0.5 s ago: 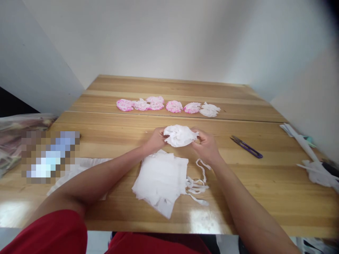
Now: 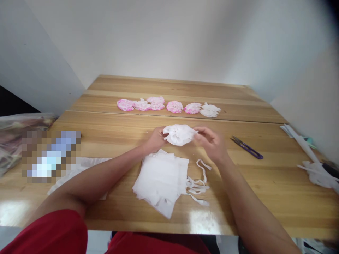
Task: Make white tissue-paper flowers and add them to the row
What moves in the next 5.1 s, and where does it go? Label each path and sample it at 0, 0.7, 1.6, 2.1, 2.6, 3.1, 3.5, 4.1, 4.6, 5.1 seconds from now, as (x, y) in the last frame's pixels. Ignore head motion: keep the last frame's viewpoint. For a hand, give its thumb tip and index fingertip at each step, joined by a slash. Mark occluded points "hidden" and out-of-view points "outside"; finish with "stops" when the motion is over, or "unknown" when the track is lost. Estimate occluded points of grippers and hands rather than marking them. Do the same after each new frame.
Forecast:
white tissue-paper flower: (180, 135) (180, 130) (193, 111) (185, 105) (182, 103) (180, 106) (180, 106) (186, 101) (189, 105) (190, 106)
left hand: (182, 143)/(180, 136) (178, 132)/(178, 130) (193, 109)/(186, 97) (187, 105)/(181, 88) (182, 103)/(179, 86) (184, 99)/(182, 95) (185, 100)/(183, 95) (192, 105)/(182, 81) (188, 106)/(186, 84) (187, 106)/(186, 85)
right hand: (194, 135)/(190, 132) (192, 132)/(187, 129) (200, 110)/(195, 109) (194, 101)/(188, 102) (216, 90)/(203, 91) (206, 102)/(197, 95) (210, 100)/(200, 96) (193, 108)/(196, 84) (199, 104)/(199, 86) (200, 102)/(203, 83)

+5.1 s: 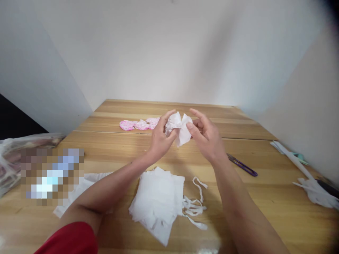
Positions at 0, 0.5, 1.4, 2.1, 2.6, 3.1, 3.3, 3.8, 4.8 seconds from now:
right hand: (186, 125)/(188, 110) (190, 128)/(186, 113) (182, 130)/(180, 127) (183, 128)/(181, 127) (186, 127)/(181, 132) (186, 127)/(182, 130) (185, 126)/(182, 130) (184, 127)/(183, 125) (184, 128)/(182, 121)

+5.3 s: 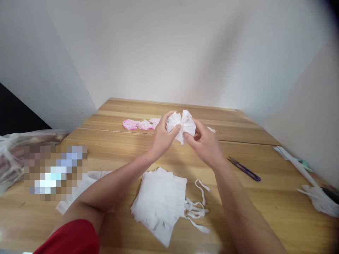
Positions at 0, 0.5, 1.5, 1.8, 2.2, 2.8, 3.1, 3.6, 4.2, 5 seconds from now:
left hand: (179, 125)/(175, 113) (178, 123)/(174, 112) (178, 121)/(179, 124) (183, 124)/(180, 119) (179, 125)/(178, 117) (184, 124)/(179, 113) (182, 128)/(179, 113) (181, 122)/(179, 118) stops
right hand: (186, 133)/(184, 120) (185, 135)/(183, 118) (185, 135)/(180, 124) (191, 133)/(183, 122) (186, 132)/(185, 119) (192, 130)/(186, 119) (191, 131)/(185, 120) (195, 129)/(189, 120) stops

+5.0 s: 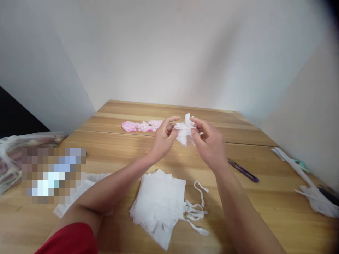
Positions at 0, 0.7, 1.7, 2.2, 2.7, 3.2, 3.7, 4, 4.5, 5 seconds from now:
right hand: (193, 131)/(188, 119) (192, 131)/(188, 119) (187, 131)/(187, 117) (193, 130)/(187, 121) (191, 131)/(186, 121) (188, 133)/(186, 119) (188, 133)/(187, 118) (187, 132)/(189, 116) (188, 135)/(183, 119) (185, 133)/(185, 130)

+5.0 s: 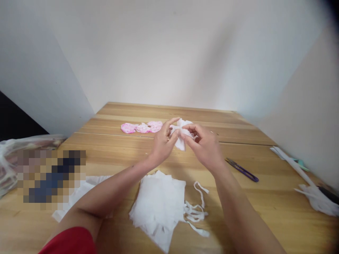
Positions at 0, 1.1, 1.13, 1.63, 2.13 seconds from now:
white tissue-paper flower: (181, 133) (189, 130) stops
left hand: (179, 130)/(178, 119) (176, 124)/(179, 141) (177, 125)/(179, 142) (184, 136)/(182, 140) (182, 134)/(180, 140)
right hand: (183, 134)/(183, 131) (194, 129)/(191, 128) (194, 129)/(191, 128) (193, 130)/(189, 129) (192, 131)/(188, 130)

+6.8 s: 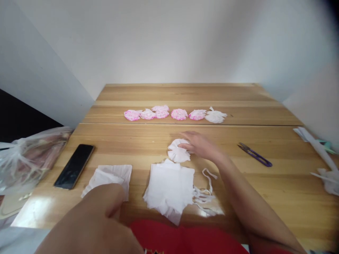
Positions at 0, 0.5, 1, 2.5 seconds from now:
white tissue-paper flower: (180, 150) (196, 118) (199, 104) (189, 104)
right hand: (179, 144)/(176, 134) (205, 111)/(201, 107) (218, 96)/(212, 91) (235, 94)/(231, 81)

